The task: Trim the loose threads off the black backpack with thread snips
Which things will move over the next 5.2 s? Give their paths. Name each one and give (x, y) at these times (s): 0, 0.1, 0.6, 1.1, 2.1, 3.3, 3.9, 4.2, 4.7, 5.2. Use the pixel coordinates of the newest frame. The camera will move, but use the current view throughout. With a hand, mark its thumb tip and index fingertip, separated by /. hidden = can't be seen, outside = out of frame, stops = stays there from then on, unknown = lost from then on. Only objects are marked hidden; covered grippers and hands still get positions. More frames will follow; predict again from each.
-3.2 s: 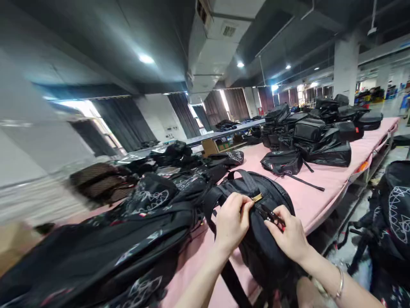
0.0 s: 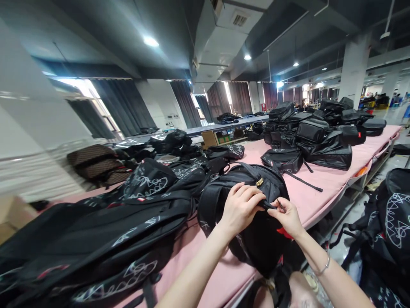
black backpack with gold buckle: (250, 218) (249, 219) (247, 222) (243, 228) (231, 240) (211, 274) (215, 261) (215, 257) (222, 232) (223, 222)
thread snips with red ribbon: (277, 206) (277, 206) (278, 211) (267, 211) (252, 222) (257, 235) (252, 223) (253, 216) (244, 189) (236, 179)
left hand: (263, 205)/(265, 198) (263, 205)/(263, 199) (262, 212)/(262, 205) (245, 216)/(241, 199) (217, 221)/(218, 207) (194, 264)/(192, 250) (209, 248)/(208, 250) (212, 248)/(205, 247) (235, 222)/(210, 214) (232, 233)/(224, 225)
right hand: (268, 210)/(271, 210) (268, 211)/(272, 210) (269, 215)/(270, 214) (256, 214)/(257, 211) (240, 223)/(245, 229) (247, 246)/(241, 224) (241, 233)/(241, 221) (245, 227)/(243, 218) (238, 193)/(235, 190) (232, 185)/(232, 181)

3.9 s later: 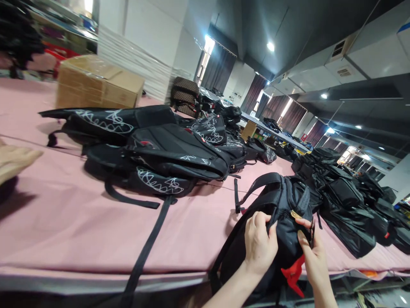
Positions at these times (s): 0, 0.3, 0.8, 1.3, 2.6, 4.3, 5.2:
black backpack with gold buckle: (269, 235) (270, 232) (267, 217) (262, 210) (232, 218) (224, 214) (232, 210)
thread snips with red ribbon: (312, 233) (313, 229) (302, 201) (296, 188) (281, 196) hidden (276, 199)
left hand: (270, 222)/(271, 223) (276, 224)/(270, 219) (280, 219)/(266, 197) (259, 223)/(255, 212) (253, 213)/(241, 195) (244, 200)/(245, 193) (249, 208)/(236, 192)
right hand: (301, 233)/(298, 223) (303, 231)/(300, 222) (297, 200)/(294, 196) (291, 190)/(290, 186) (273, 198)/(276, 193) unknown

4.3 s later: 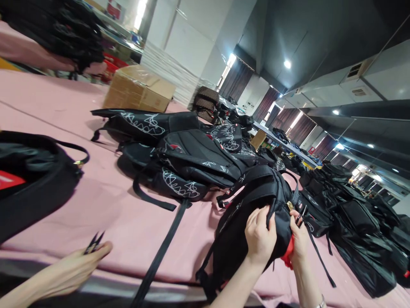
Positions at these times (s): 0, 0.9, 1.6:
black backpack with gold buckle: (251, 227) (258, 224) (260, 223)
left hand: (271, 215)/(271, 207) (276, 224)/(263, 205) (276, 211)/(272, 203)

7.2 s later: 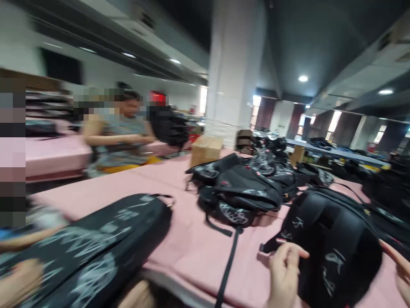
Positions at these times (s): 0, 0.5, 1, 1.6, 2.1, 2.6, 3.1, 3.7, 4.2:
black backpack with gold buckle: hidden (318, 237) (320, 240) (329, 254) (332, 274) (340, 278) (349, 280) (348, 284) (351, 282)
thread snips with red ribbon: hidden hidden outside (409, 258) outside outside outside outside (404, 275)

